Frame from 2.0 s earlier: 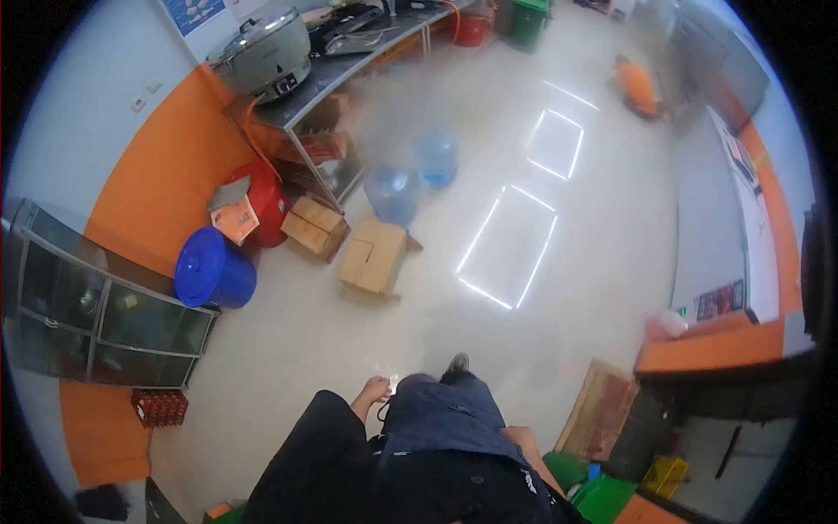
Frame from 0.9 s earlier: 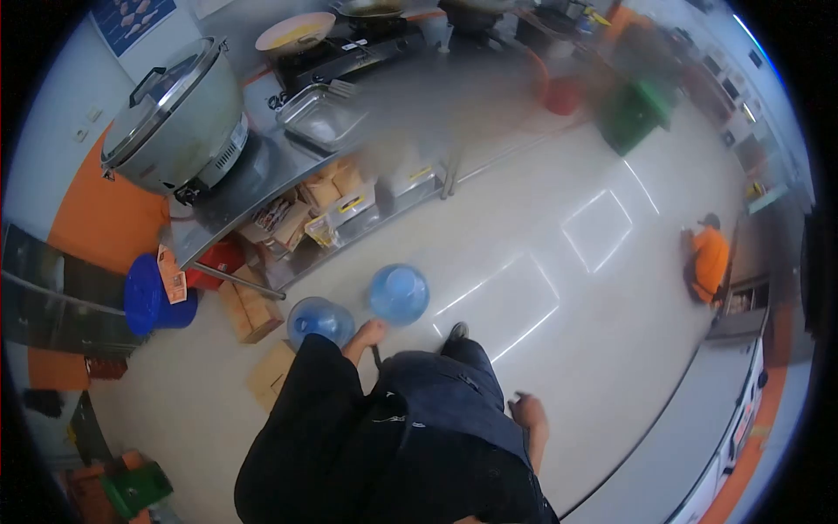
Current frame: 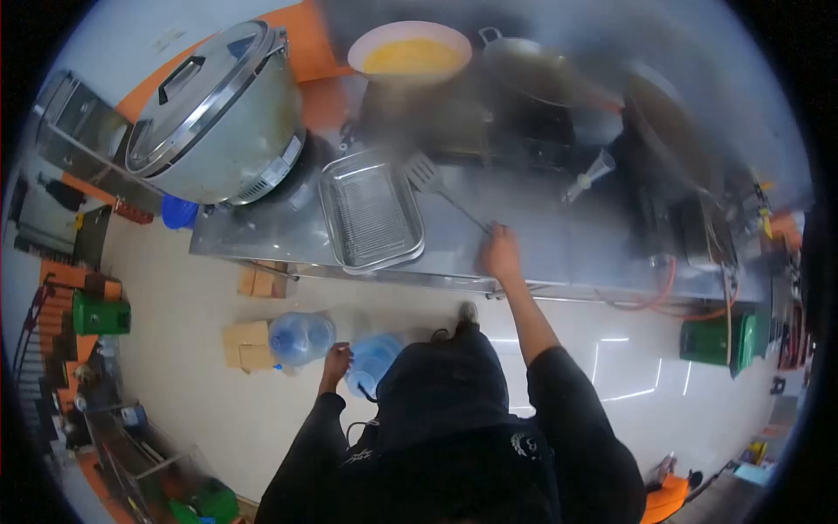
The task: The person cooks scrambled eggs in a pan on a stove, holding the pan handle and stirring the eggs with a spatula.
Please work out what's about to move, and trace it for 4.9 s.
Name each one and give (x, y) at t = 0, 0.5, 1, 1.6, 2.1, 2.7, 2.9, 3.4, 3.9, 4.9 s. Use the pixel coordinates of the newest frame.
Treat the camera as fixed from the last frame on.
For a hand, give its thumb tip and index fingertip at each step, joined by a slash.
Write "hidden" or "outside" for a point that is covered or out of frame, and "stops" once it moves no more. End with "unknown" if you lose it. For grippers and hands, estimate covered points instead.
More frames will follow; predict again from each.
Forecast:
gray slotted spatula: (445, 195) (483, 190) (447, 48) (408, 57) (404, 49) (404, 41) (401, 41) (398, 36) (397, 30) (403, 49)
left hand: (346, 348)/(348, 344) (348, 218)/(350, 211) (406, 97)/(408, 100) (412, 105)/(413, 103) stops
right hand: (491, 243)/(495, 222) (522, 229)/(519, 223) (494, 58)/(486, 47) (433, 62)/(434, 61) (428, 54)/(428, 55) (421, 52)/(422, 51) (413, 55)/(414, 54) (421, 42)/(422, 39) (413, 34)/(413, 29) (426, 53)/(429, 56)

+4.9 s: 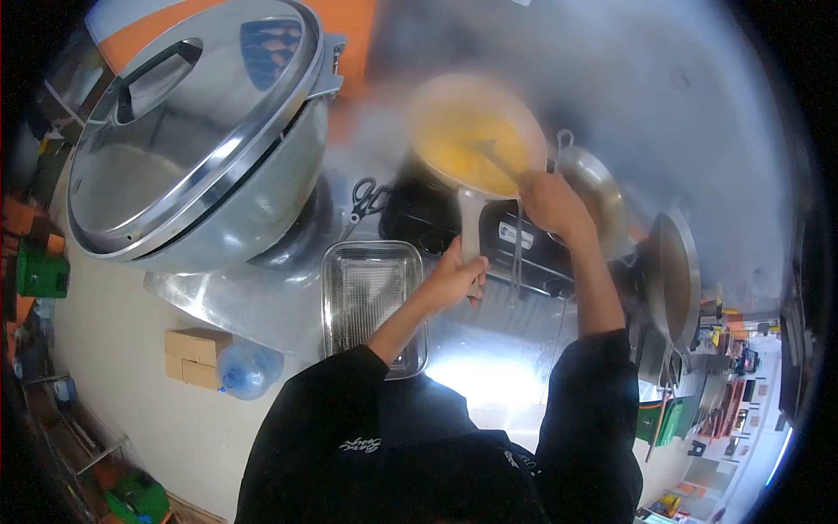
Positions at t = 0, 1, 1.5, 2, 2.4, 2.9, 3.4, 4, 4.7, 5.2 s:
gray slotted spatula: (499, 162) (543, 201) (541, 202) (538, 181) (524, 153) (508, 137) (534, 131) (528, 115) (509, 122) (503, 149)
right hand: (527, 190)/(526, 188) (592, 241)/(585, 226) (581, 231)/(574, 222) (568, 205)/(564, 198) (556, 177)/(550, 170) (530, 164)/(526, 155) (558, 146)/(558, 147) (536, 108)/(545, 108) (518, 111)/(529, 120) (516, 150)/(521, 152)

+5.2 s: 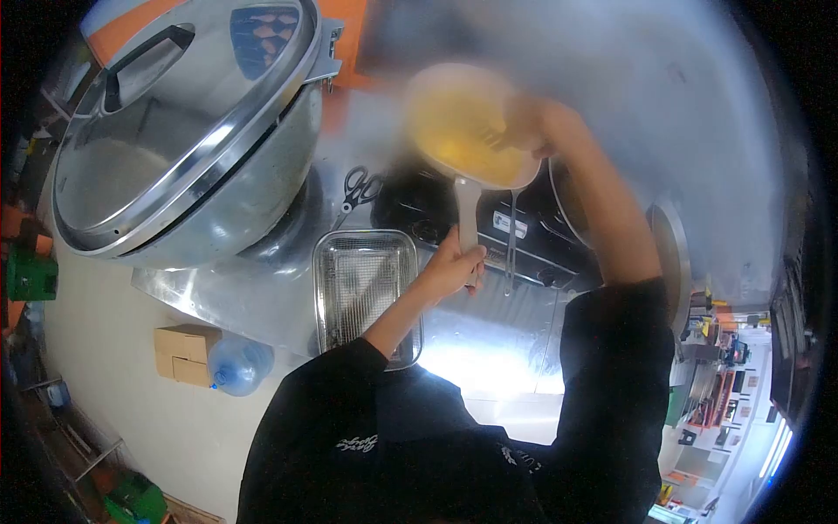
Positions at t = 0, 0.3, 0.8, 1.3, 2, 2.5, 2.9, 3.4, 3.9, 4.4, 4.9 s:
gray slotted spatula: (503, 138) (502, 153) (496, 145) (483, 126) (458, 129) (455, 114) (492, 110) (537, 156) (514, 180) (483, 138) (489, 134)
right hand: (516, 139)/(520, 141) (527, 168)/(533, 167) (545, 138)/(551, 143) (527, 109)/(531, 120) (461, 109)/(454, 118) (480, 101)/(477, 105) (515, 123)/(514, 117) (589, 184)/(582, 177) (544, 199)/(543, 200) (503, 150)/(498, 147) (511, 160)/(505, 155)

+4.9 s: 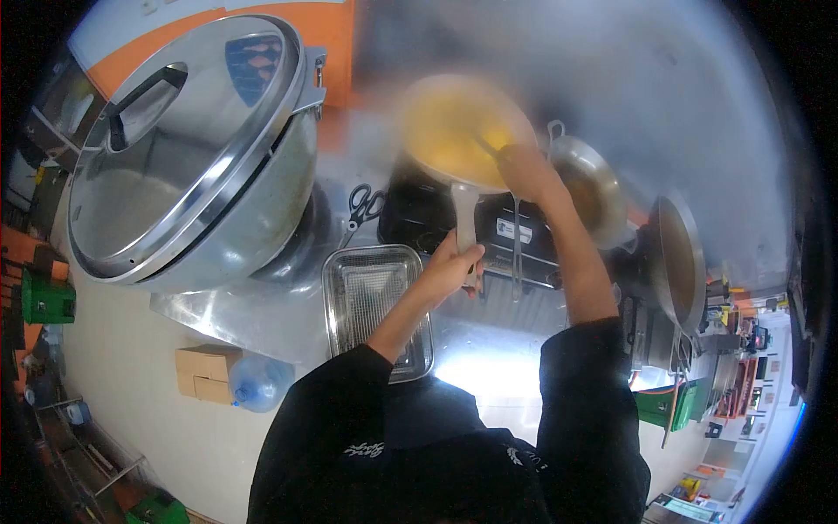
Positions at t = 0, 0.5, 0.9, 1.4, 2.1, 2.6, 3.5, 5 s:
gray slotted spatula: (482, 143) (508, 182) (515, 178) (502, 136) (475, 165) (493, 174) (446, 154) (511, 138)
right hand: (506, 167)/(500, 162) (542, 213)/(537, 203) (548, 201)/(545, 193) (521, 149)/(518, 141) (495, 186)/(491, 179) (532, 209)/(530, 195) (465, 180)/(462, 174) (544, 178)/(542, 161)

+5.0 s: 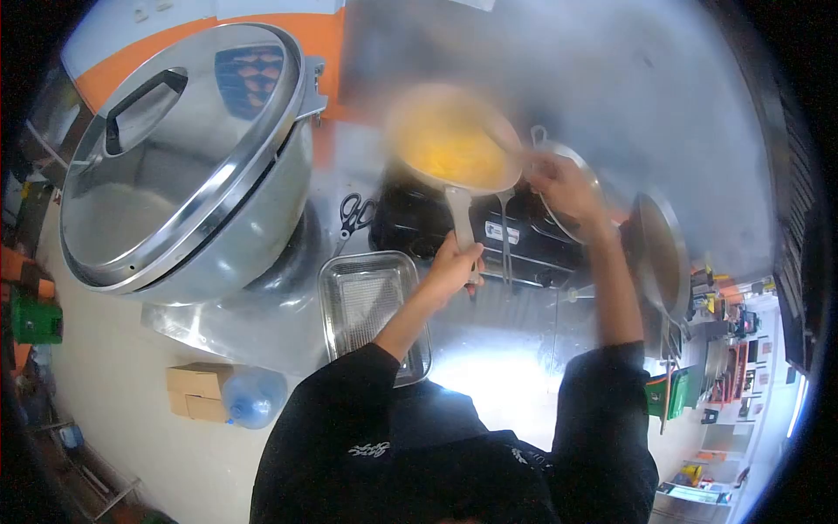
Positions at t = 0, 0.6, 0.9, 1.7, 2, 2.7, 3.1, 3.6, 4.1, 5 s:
gray slotted spatula: (500, 143) (520, 183) (517, 168) (500, 123) (500, 104) (477, 100) (512, 147) (491, 174) (471, 147) (483, 120)
right hand: (533, 179)/(529, 164) (555, 209)/(546, 203) (543, 193)/(539, 184) (529, 129)/(517, 120) (514, 99)/(503, 93) (505, 84)/(495, 75) (563, 151)/(557, 145) (530, 176)/(527, 173) (501, 149)/(500, 148) (507, 127)/(501, 121)

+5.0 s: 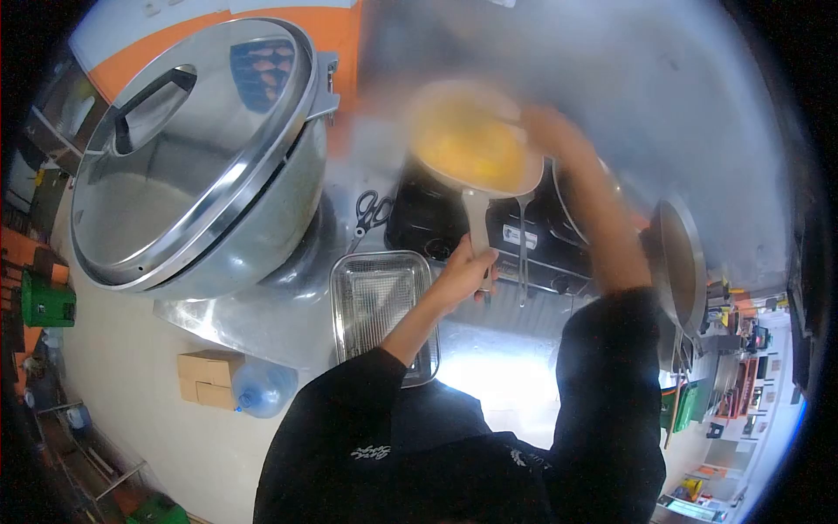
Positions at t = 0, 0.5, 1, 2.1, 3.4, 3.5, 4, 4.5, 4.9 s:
gray slotted spatula: (504, 121) (550, 194) (522, 176) (537, 153) (498, 131) (491, 132) (504, 160) (531, 203) (496, 185)
right hand: (529, 129)/(523, 123) (598, 212)/(591, 201) (564, 192)/(559, 189) (594, 175)/(585, 164) (521, 150)/(517, 139) (511, 151)/(506, 138) (533, 189)/(527, 180) (562, 227)/(554, 215) (536, 208)/(528, 200)

